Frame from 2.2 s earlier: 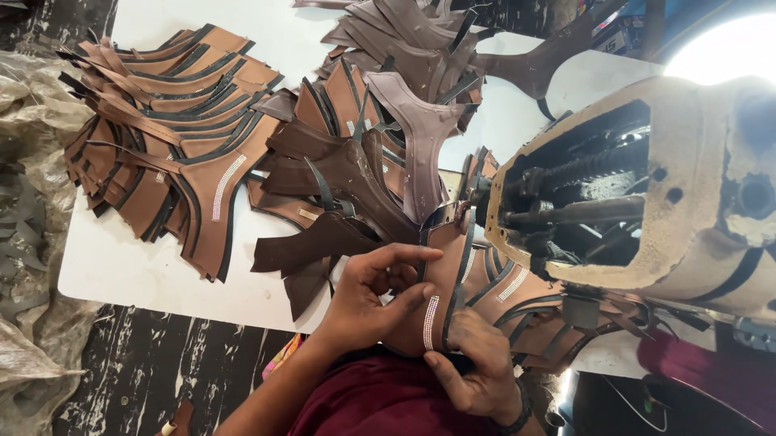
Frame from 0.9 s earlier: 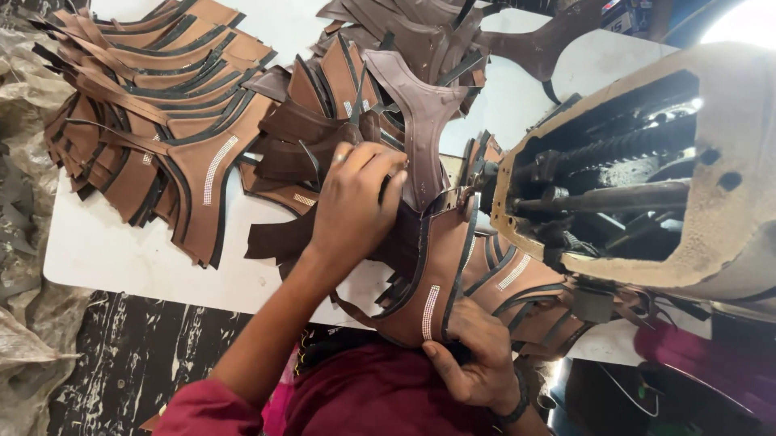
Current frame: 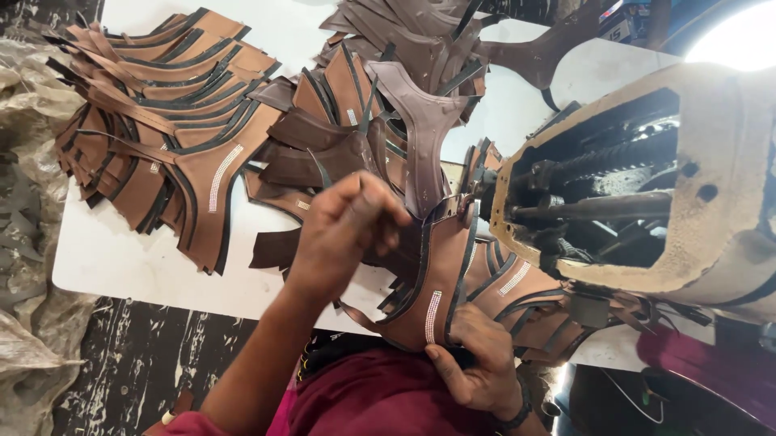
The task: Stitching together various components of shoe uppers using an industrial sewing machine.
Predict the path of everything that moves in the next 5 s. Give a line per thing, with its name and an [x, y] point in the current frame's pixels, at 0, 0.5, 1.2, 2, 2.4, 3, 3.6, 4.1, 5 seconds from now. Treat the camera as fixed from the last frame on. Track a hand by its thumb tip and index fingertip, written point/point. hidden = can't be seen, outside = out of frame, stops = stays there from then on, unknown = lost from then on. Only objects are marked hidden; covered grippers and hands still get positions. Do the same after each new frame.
tan shoe upper with rhinestone strip: [426, 308] [424, 310] [425, 310] [425, 304] [430, 297] [440, 255] [442, 216] [454, 172] [439, 71]
left hand: [372, 191]/[382, 210] [407, 256]/[412, 242] [400, 250]/[413, 255] [439, 266]/[450, 225] [437, 266]/[449, 220] [442, 275]/[432, 215] [445, 222]/[432, 174] [436, 252]/[436, 214] [449, 145]/[440, 121]
right hand: [429, 347]/[439, 342] [426, 348]/[434, 341] [426, 348]/[441, 347] [433, 346]/[441, 340] [442, 337]/[454, 331] [462, 297]/[470, 295] [461, 285]/[465, 278] [438, 289]/[436, 293] [474, 250]/[472, 241]

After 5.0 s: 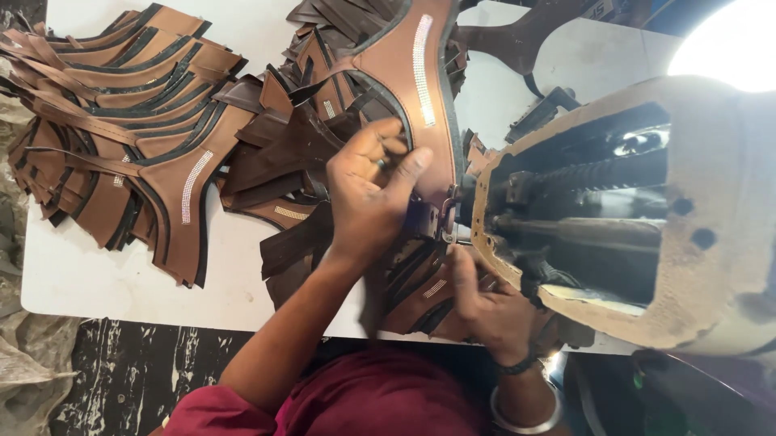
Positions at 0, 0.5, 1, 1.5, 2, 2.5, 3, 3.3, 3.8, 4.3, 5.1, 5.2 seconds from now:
tan shoe upper with rhinestone strip: [410, 73] [402, 114] [402, 114] [446, 127] [439, 112] stops
bundle of brown shoe uppers: hidden [503, 318] [494, 323] [501, 336] [536, 339] [536, 345] [544, 342] [549, 342] [567, 346] [579, 339] [599, 340] [612, 346]
dark brown shoe upper, lining side up: [301, 139] [301, 139] [308, 174] [307, 172] [320, 162] stops
left hand: [425, 155]/[415, 128] [448, 297]/[440, 270] [401, 204]/[345, 142] [421, 187]/[434, 160] [435, 278]/[428, 262] [499, 316]/[497, 283] [508, 331]/[481, 311] [511, 338]/[479, 276] [507, 329]/[477, 272] [529, 347]/[505, 283] [563, 335]/[554, 281] [557, 339]/[555, 281]
right hand: [461, 257]/[458, 247] [508, 268]/[509, 248] [507, 262]/[513, 239] [515, 261]/[521, 258] [522, 325]/[575, 308] [510, 335]/[567, 330] [582, 337]/[607, 329] [605, 349]/[632, 337] [591, 332]/[606, 308] [558, 323]/[565, 308] [576, 333]/[571, 318] [580, 332]/[576, 316]

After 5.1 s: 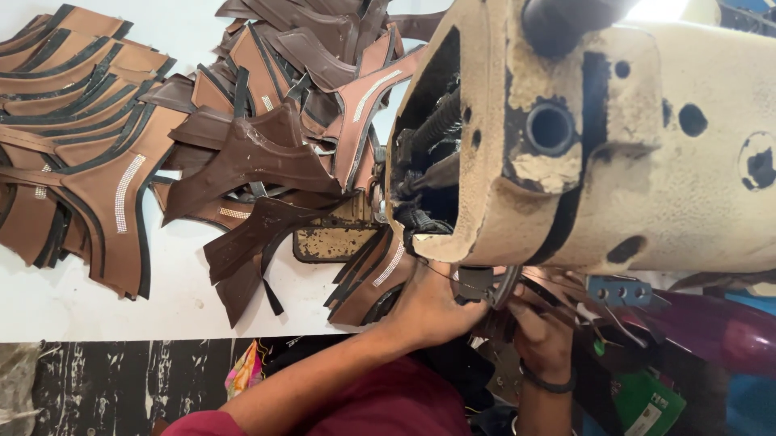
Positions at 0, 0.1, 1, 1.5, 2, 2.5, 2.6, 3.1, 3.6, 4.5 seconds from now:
bundle of brown shoe uppers: [521, 294] [533, 298] [562, 309] [495, 317] [461, 311] [438, 324] [432, 324] [467, 319] [478, 314] [476, 318]
left hand: [491, 295]/[481, 245] [488, 301]/[481, 245] [454, 264]/[444, 234] [495, 350]/[450, 229] [463, 336]/[435, 257] [439, 311]/[451, 305] [454, 321]/[448, 304] [473, 328]/[457, 265] [469, 325]/[461, 269] [481, 327]/[478, 287]
right hand: [510, 294]/[506, 280] [512, 292]/[509, 278] [554, 289]/[580, 271] [507, 322]/[522, 291] [465, 359]/[461, 316] [492, 308]/[512, 271] [517, 303]/[528, 280] [490, 315]/[487, 296] [486, 317]/[492, 297] [508, 333]/[505, 314]

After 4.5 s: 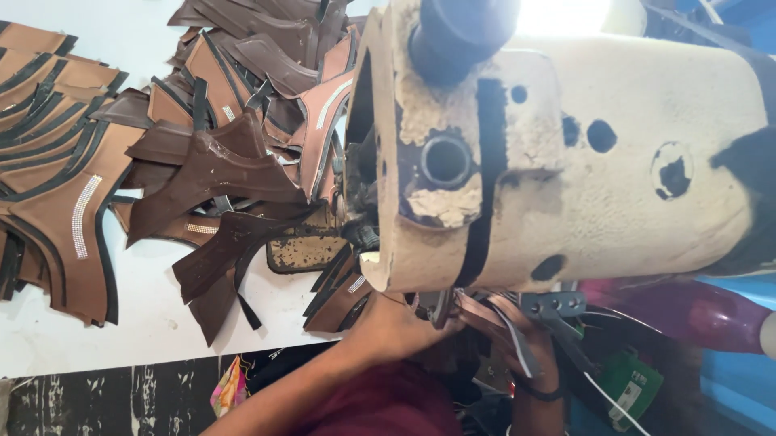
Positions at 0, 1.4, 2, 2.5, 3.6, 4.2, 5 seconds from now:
tan shoe upper with rhinestone strip: hidden [338, 312] [336, 313] [336, 293] [332, 186] [327, 155] [306, 216]
bundle of brown shoe uppers: [455, 312] [376, 277] stops
left hand: [462, 322]/[458, 282] [334, 268]/[323, 233] [328, 248]/[319, 209] [329, 245]/[322, 206] [302, 205]/[315, 168] [309, 178]/[314, 133] [316, 220]/[306, 200]
right hand: [496, 326]/[492, 307] [356, 302]/[359, 262] [375, 329]/[373, 309] [379, 317]/[374, 298] [370, 263]/[362, 236] [387, 257]/[358, 218] [459, 256]/[434, 211]

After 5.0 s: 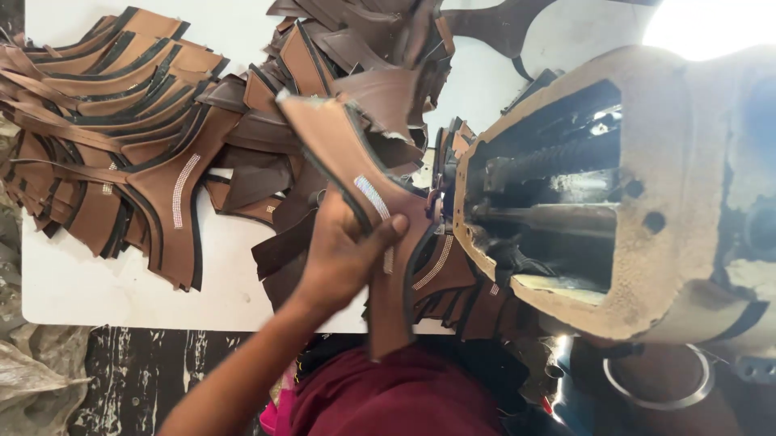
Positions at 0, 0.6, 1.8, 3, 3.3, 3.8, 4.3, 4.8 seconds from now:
tan shoe upper with rhinestone strip: [394, 218] [393, 225] [402, 209] [415, 180] [436, 144] [440, 89] [309, 135] [382, 104]
tan shoe upper with rhinestone strip: hidden hidden hidden hidden hidden [434, 268] [434, 268] [420, 261]
left hand: [405, 223]/[394, 201] [413, 226]/[386, 198] [417, 217]/[409, 189] [428, 257]/[413, 212] [420, 261]/[413, 210] [419, 208]/[418, 171] [408, 200]/[379, 178] [465, 350]/[442, 337]
right hand: [544, 275]/[528, 228] [571, 318]/[575, 292] [501, 345]/[526, 307] [448, 300]/[447, 280] [447, 278]/[447, 255] [434, 297]/[429, 281] [398, 296]/[398, 272] [354, 328]/[341, 314]

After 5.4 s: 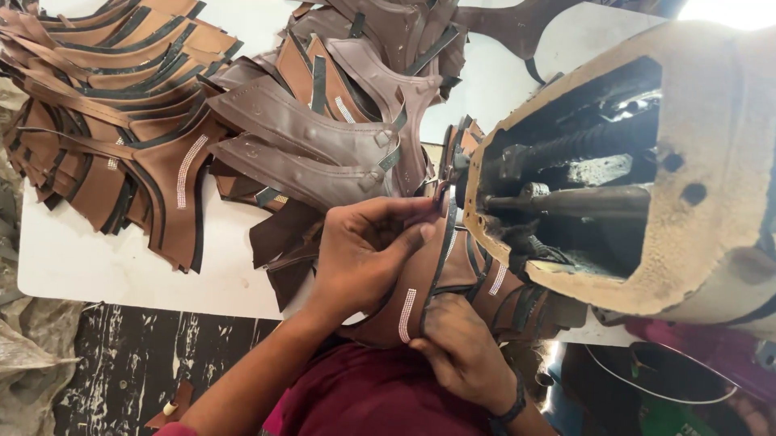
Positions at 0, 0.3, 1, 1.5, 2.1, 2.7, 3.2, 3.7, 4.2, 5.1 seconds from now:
tan shoe upper with rhinestone strip: [403, 305] [399, 304] [421, 260] [423, 217] [437, 143] [428, 52] [408, 98] [401, 116] [406, 107] [402, 112]
stack of tan shoe uppers with black trim: [167, 148] [167, 148] [167, 148] [167, 148] [167, 148] [167, 148] [167, 148] [167, 148] [167, 148] [154, 176]
left hand: [427, 227]/[434, 199] [426, 227]/[429, 192] [422, 258]/[403, 180] [421, 233]/[406, 183] [427, 224]/[429, 192] [428, 134]/[415, 107] [460, 226]/[440, 197] [398, 248]/[343, 151] [374, 197]/[348, 119] [192, 195]/[71, 165]
right hand: [414, 343]/[417, 331] [408, 349]/[423, 339] [440, 309]/[445, 306] [455, 283]/[450, 275] [422, 288]/[417, 297] [454, 249]/[450, 236] [499, 209]/[491, 189] [494, 211]/[479, 194] [490, 209]/[466, 204] [493, 211]/[465, 201]

